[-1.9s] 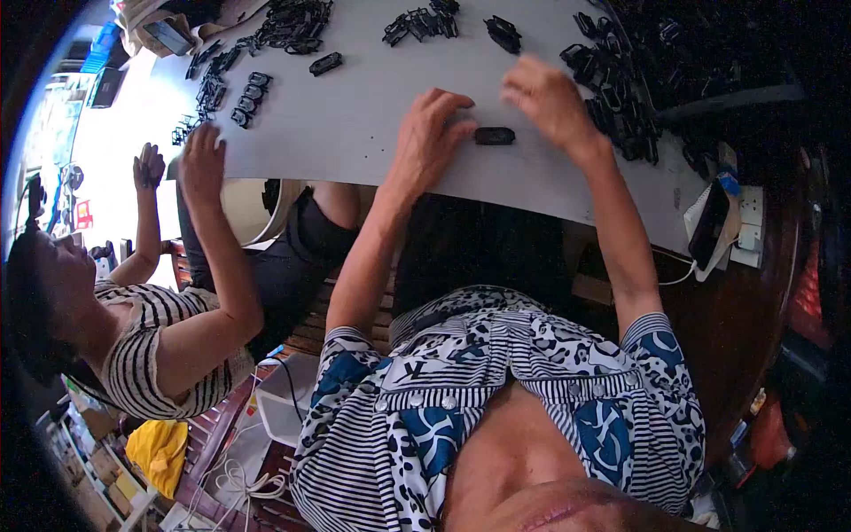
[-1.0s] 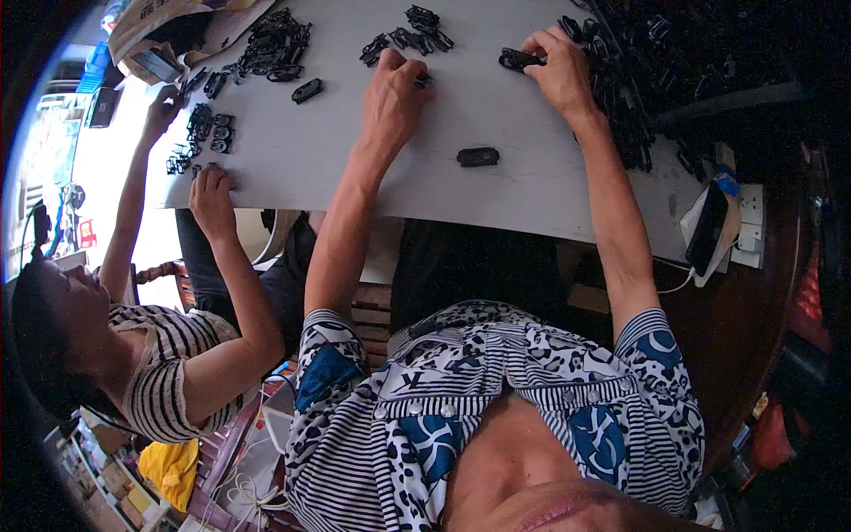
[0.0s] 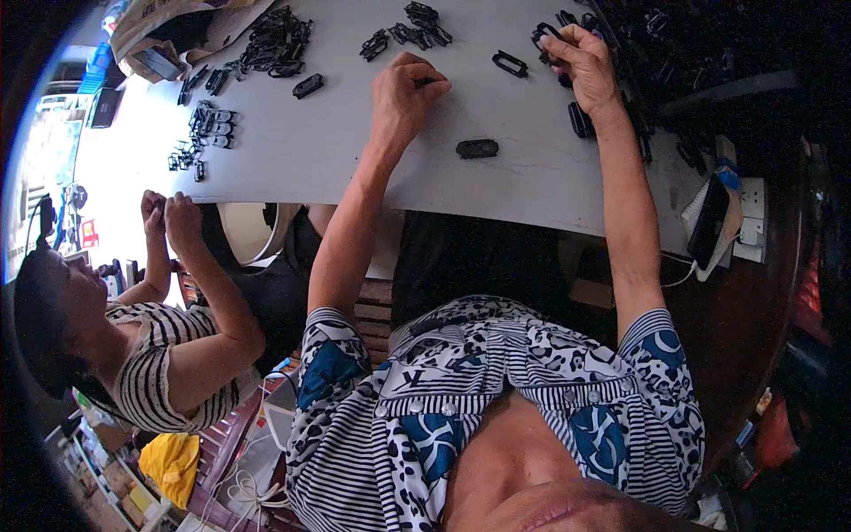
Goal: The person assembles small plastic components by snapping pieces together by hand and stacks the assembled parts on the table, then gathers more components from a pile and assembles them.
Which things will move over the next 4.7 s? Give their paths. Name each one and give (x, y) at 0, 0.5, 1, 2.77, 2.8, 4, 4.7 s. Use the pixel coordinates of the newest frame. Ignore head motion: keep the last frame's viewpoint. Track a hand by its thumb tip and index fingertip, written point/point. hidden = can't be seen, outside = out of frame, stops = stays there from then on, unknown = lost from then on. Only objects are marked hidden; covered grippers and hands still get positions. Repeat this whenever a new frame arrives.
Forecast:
black oval plastic shell: (547, 37) (540, 53) (533, 63) (472, 127) (476, 130) (480, 140) (480, 140)
black oval plastic shell: (509, 64) (509, 64) (509, 64) (509, 64) (509, 64) (502, 74) (499, 80)
black plastic clip insert: (424, 81) (448, 74) (455, 92) hidden hidden hidden hidden
black plastic clip insert: (374, 45) (374, 45) (374, 45) (374, 45) (374, 45) (402, 63) (466, 93)
left hand: (441, 84)/(440, 75) (471, 85)/(464, 83) (448, 91)/(454, 75) (440, 98)/(437, 76) (429, 89)/(425, 69) (401, 73)/(398, 56) (455, 105)/(455, 83)
right hand: (543, 39)/(551, 43) (537, 49)/(550, 47) (526, 73)/(540, 66) (487, 122)/(493, 113) (488, 124)/(493, 116) (509, 70)/(485, 57) (508, 91)/(506, 72)

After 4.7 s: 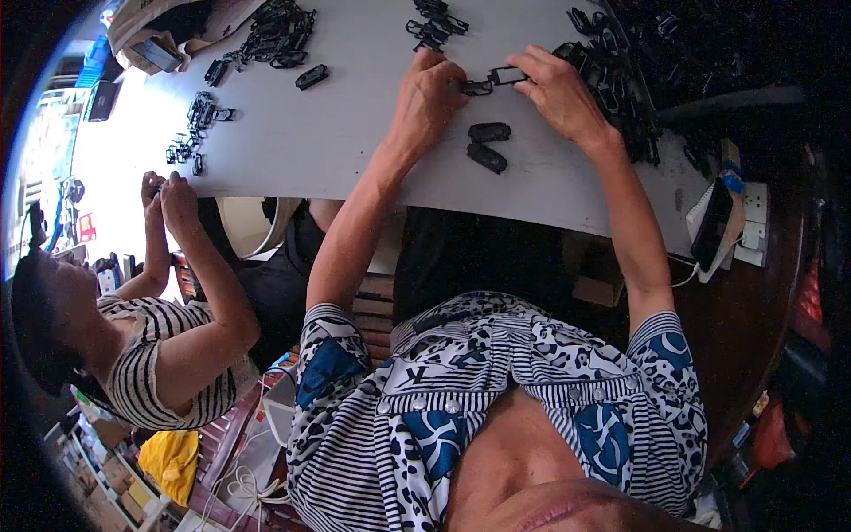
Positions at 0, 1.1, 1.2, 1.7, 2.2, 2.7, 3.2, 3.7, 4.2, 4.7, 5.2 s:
black oval plastic shell: (509, 76) (491, 109) (502, 121) stops
black oval plastic shell: (540, 62) (540, 62) (540, 62) (527, 58) (530, 55) (532, 69) (517, 70) (520, 74) (533, 73) (521, 81) (514, 81)
black plastic clip insert: hidden hidden hidden (420, 48) (447, 54) (476, 61) (493, 70) (504, 94) (510, 95) (503, 79) hidden
left hand: (462, 99)/(463, 77) (444, 84)/(445, 62) (425, 67)/(433, 46) (418, 57)/(417, 47) (432, 55)/(431, 40) (467, 52)/(481, 46) (497, 80)/(495, 57) (490, 96)/(493, 71) (494, 98)/(505, 74) (496, 72)/(501, 66) (486, 84)/(496, 68)
right hand: (517, 86)/(515, 67) (497, 114)/(499, 102) (511, 106)/(511, 93) (526, 67)/(534, 55) (537, 40)/(517, 33) (515, 77)/(515, 55) (516, 83)/(515, 56) (519, 80)/(522, 59) (528, 85)/(532, 67) (517, 92)/(523, 74) (520, 90)/(527, 74)

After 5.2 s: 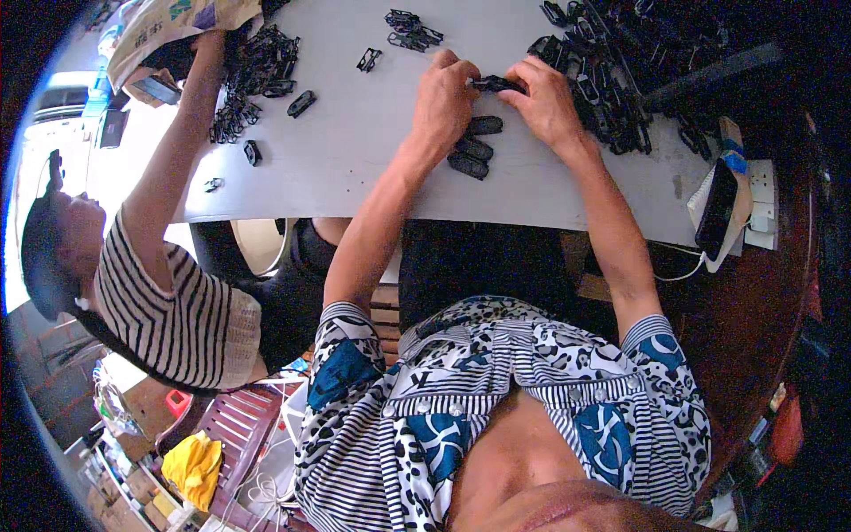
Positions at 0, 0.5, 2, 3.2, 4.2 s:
black oval plastic shell: (496, 84) (495, 80) (487, 122) stops
black oval plastic shell: hidden hidden (516, 47) (509, 53) (485, 57)
black plastic clip insert: (368, 60) (368, 60) (466, 70) (486, 67) (462, 71)
left hand: (470, 89)/(477, 72) (472, 93)/(473, 72) (467, 59)/(477, 59) (477, 69)/(481, 59) (458, 79)/(456, 58)
right hand: (504, 92)/(509, 75) (500, 90)/(497, 67) (524, 53)/(519, 36) (519, 56)/(512, 40) (485, 65)/(486, 45)

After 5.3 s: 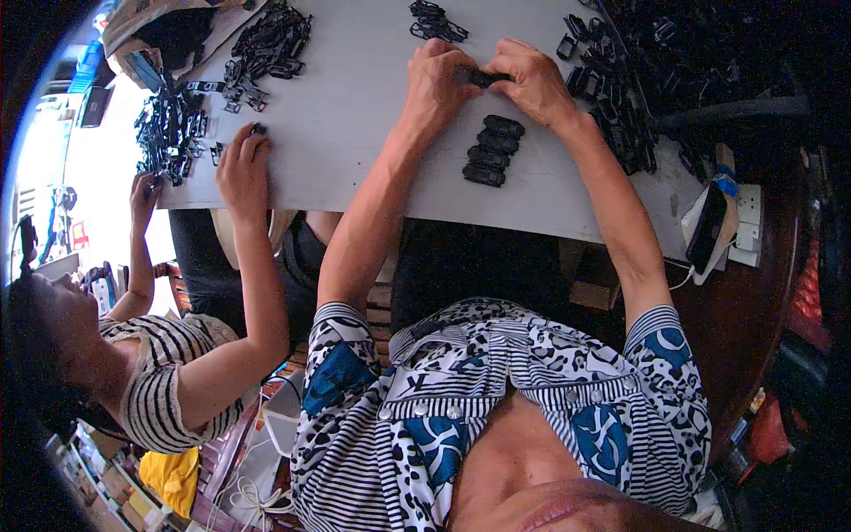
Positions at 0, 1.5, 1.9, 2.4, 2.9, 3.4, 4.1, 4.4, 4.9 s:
black oval plastic shell: (488, 77) (490, 102) stops
black oval plastic shell: hidden (517, 40) (547, 44) (533, 44) (501, 56) (480, 66) (489, 80) stops
black oval plastic shell: hidden hidden hidden hidden hidden hidden (586, 58) (565, 49) (564, 49)
black plastic clip insert: hidden (463, 55) (489, 50) (489, 51) (476, 66) hidden hidden hidden hidden
black plastic clip insert: hidden hidden hidden hidden (407, 35) (407, 35) (413, 41) (446, 36) (460, 54)
left hand: (473, 89)/(471, 63) (450, 53)/(449, 53) (470, 54)/(476, 33) (491, 62)/(488, 42) (467, 77)/(465, 55) (467, 77)/(466, 55) (401, 40)/(420, 28) (444, 44)/(446, 26) (449, 59)/(454, 40)
right hand: (491, 87)/(488, 70) (518, 36)/(507, 28) (536, 41)/(524, 26) (525, 54)/(526, 34) (500, 65)/(496, 43) (490, 70)/(484, 53) (597, 62)/(591, 46) (569, 50)/(559, 33) (569, 48)/(566, 36)

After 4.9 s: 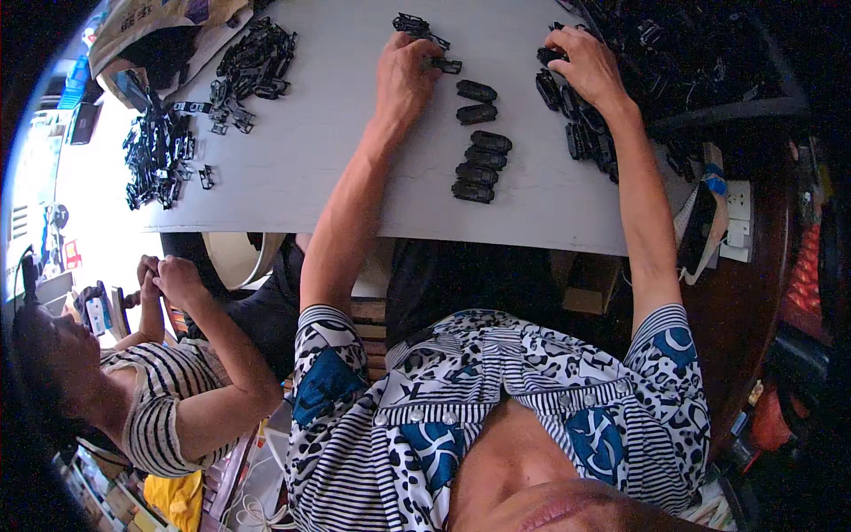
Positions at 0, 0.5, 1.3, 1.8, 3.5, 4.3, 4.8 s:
black oval plastic buckle: (472, 192) (472, 192) (472, 192) (472, 192) (443, 169) (283, 173) (234, 164)
black oval plastic shell: (476, 174) (476, 174) (476, 174) (476, 174) (456, 156) (293, 157) (243, 148)
black oval plastic shell: (485, 157) (485, 157) (485, 157) (485, 157) (471, 147) (309, 145) (258, 139)
black oval plastic shell: (491, 141) (491, 141) (491, 141) (491, 141) (485, 140) (322, 142) (270, 136)
black oval plastic shell: (476, 90) (476, 90) (476, 90) (476, 90) (481, 114) (327, 114) (314, 109)
black oval plastic shell: (551, 56) (507, 53) (473, 62) (464, 64) (495, 102) (347, 95) (328, 95)
left hand: (435, 70)/(440, 51) (444, 70)/(447, 52) (457, 75)/(451, 54) (460, 77)/(452, 57) (482, 206)/(479, 164) (358, 189)/(315, 161) (286, 166)/(257, 151)
right hand: (556, 54)/(553, 42) (504, 48)/(501, 35) (480, 68)/(470, 51) (474, 74)/(468, 58) (488, 138)/(480, 96) (325, 159)/(317, 109) (279, 147)/(270, 99)

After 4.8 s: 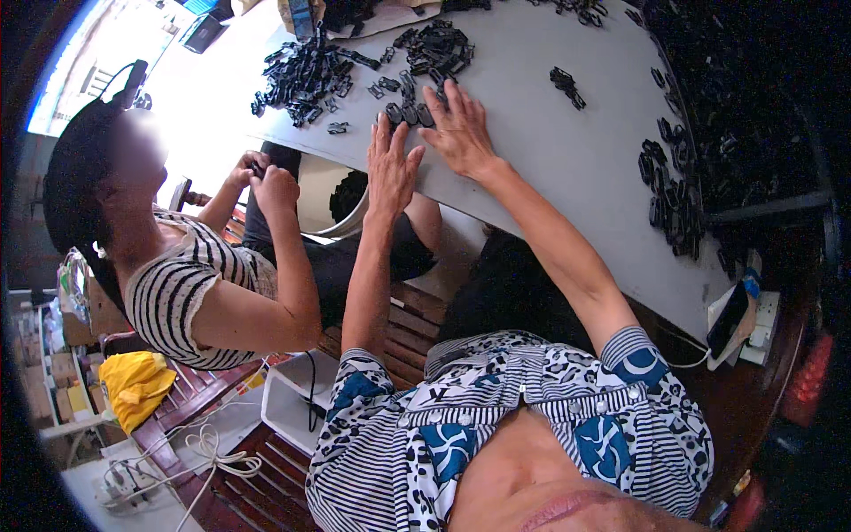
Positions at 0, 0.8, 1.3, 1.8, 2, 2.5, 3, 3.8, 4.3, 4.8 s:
black oval plastic shell: (467, 114) (453, 98) stops
black oval plastic shell: (477, 110) (453, 98) hidden hidden hidden hidden hidden hidden hidden hidden
black plastic clip insert: hidden hidden (569, 148) (601, 149) (588, 172) (589, 193) (582, 201) (571, 207) (580, 201) (572, 206)
bunch of black clip inserts: (566, 86) (558, 122) (552, 140) (563, 141) stops
black oval plastic shell: hidden hidden hidden hidden hidden hidden (635, 155) (614, 200) (613, 208) (603, 209)
left hand: (422, 149)/(401, 124) (554, 125)/(557, 104) (541, 144)/(545, 128) (550, 141)/(549, 129) (575, 171)/(577, 169) (585, 200)/(585, 184) (581, 203)/(591, 189) (558, 213)/(563, 189) (569, 206)/(581, 194) (566, 215)/(575, 193)
right hand: (421, 131)/(431, 89) (566, 130)/(558, 108) (579, 160)/(581, 139) (593, 157)/(599, 137) (579, 180)/(583, 157) (594, 200)/(594, 187) (636, 157)/(643, 152) (606, 208)/(617, 189) (610, 218)/(618, 202) (599, 222)/(608, 203)

